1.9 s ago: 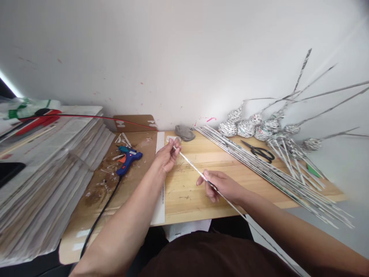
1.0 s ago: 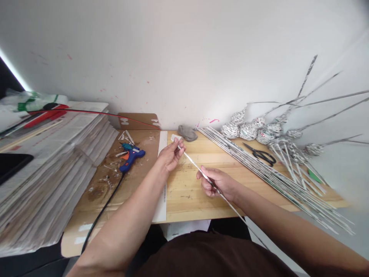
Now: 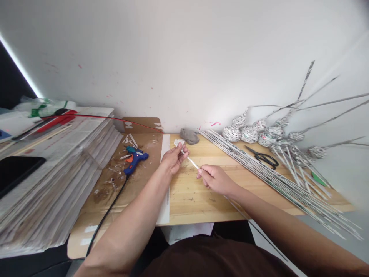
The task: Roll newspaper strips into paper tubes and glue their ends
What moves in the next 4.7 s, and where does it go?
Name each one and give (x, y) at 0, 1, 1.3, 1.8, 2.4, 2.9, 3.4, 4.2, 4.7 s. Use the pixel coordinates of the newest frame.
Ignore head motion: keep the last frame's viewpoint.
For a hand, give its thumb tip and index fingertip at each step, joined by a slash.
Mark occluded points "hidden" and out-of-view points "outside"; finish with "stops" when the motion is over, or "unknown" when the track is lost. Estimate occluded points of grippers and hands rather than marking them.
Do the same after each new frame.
rolled newspaper tube: (226, 198) (223, 192) (223, 193) (226, 195) (243, 218) outside outside outside outside
left hand: (181, 144)/(185, 146) (183, 144)/(186, 147) (185, 145)/(187, 148) (186, 147)/(187, 148) (198, 162)/(200, 162) (199, 227)/(201, 223) (193, 254)/(196, 249) (199, 273)/(201, 259) outside/(199, 268)
right hand: (199, 170)/(199, 178) (201, 167)/(201, 176) (199, 165)/(200, 175) (199, 170)/(200, 177) (220, 193)/(221, 204) (241, 271)/outside outside outside outside

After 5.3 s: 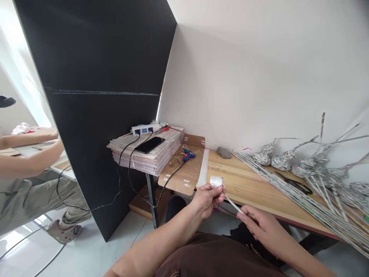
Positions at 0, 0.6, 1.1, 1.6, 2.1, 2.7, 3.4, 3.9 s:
rolled newspaper tube: (257, 225) (259, 235) (263, 231) (269, 223) (263, 223) (272, 198) (248, 169) (245, 169)
left hand: (224, 187)/(222, 188) (222, 187)/(222, 189) (221, 187)/(222, 189) (222, 185)/(223, 187) (220, 183)/(222, 183) (224, 166)/(226, 165) (222, 147)/(223, 147) (220, 150)/(222, 150)
right hand: (240, 214)/(246, 224) (240, 211)/(240, 224) (241, 214)/(244, 221) (246, 211)/(241, 210) (243, 206)/(243, 215) (248, 182)/(246, 188) (234, 157)/(232, 163) (230, 159)/(231, 165)

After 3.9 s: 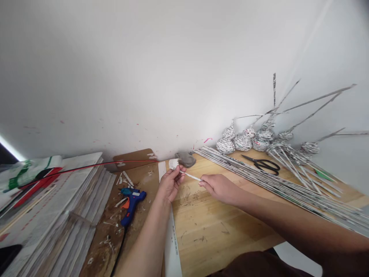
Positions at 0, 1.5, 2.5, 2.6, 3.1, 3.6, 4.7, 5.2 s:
rolled newspaper tube: (224, 189) (218, 195) (215, 195) (215, 197) (219, 205) (224, 205) (219, 194) (220, 193)
right hand: (200, 184)/(203, 189) (196, 186)/(202, 190) (193, 187)/(199, 191) (194, 185)/(198, 192) (194, 182)/(196, 193) (194, 183)/(198, 192) (192, 183)/(197, 186) (194, 181)/(198, 187)

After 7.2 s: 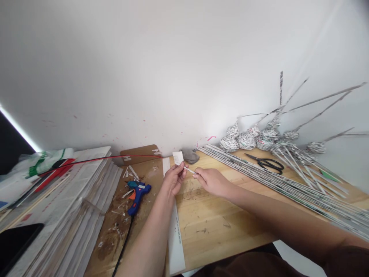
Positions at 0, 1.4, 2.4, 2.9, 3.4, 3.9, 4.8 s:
rolled newspaper tube: (221, 190) (223, 198) (225, 195) (224, 194) (222, 196) (222, 195) (232, 201)
left hand: (184, 164)/(184, 164) (184, 164)/(184, 165) (183, 164)/(184, 165) (184, 164)/(184, 164) (182, 163)/(183, 164) (184, 165)/(185, 165) (193, 164)/(193, 164)
right hand: (193, 177)/(198, 180) (192, 173)/(193, 182) (194, 172)/(195, 183) (193, 171)/(195, 182) (192, 173)/(196, 184) (194, 174)/(196, 181) (201, 176)/(202, 184)

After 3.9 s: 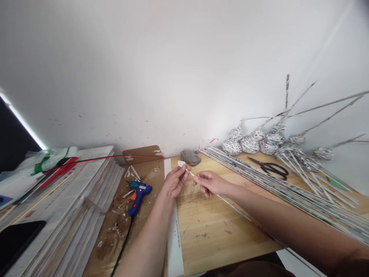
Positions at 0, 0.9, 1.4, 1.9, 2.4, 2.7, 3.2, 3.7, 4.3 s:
rolled newspaper tube: (223, 199) (234, 206) (244, 230) (245, 257) (235, 257) (238, 269) (231, 269) (214, 272) outside
left hand: (185, 167)/(186, 167) (194, 167)/(194, 166) (192, 188)/(193, 188) (181, 208)/(182, 206) (171, 213)/(173, 211) (169, 215)/(172, 213) (165, 221)/(169, 220) (156, 231)/(162, 228) (155, 253)/(153, 226)
right hand: (195, 176)/(196, 184) (202, 179)/(203, 187) (209, 208)/(210, 214) (203, 221)/(208, 238) (200, 239)/(202, 238) (198, 237)/(198, 252) (191, 236)/(194, 251) (169, 240)/(168, 229) (145, 244)/(154, 242)

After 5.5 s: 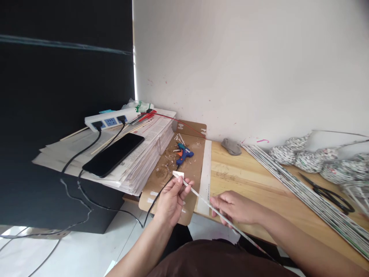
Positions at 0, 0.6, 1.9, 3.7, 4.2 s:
rolled newspaper tube: (219, 214) (204, 210) (220, 203) (210, 204) (202, 213)
blue hot glue gun: (184, 154) (185, 150) (220, 171) (214, 155) (185, 157)
left hand: (183, 179)/(184, 178) (175, 183)/(175, 181) (193, 162)/(193, 158) (183, 171)/(182, 170) (178, 187)/(177, 185)
right hand: (211, 196)/(215, 213) (180, 155)/(186, 161) (218, 185)/(216, 185) (209, 164)/(208, 166) (184, 154)/(182, 165)

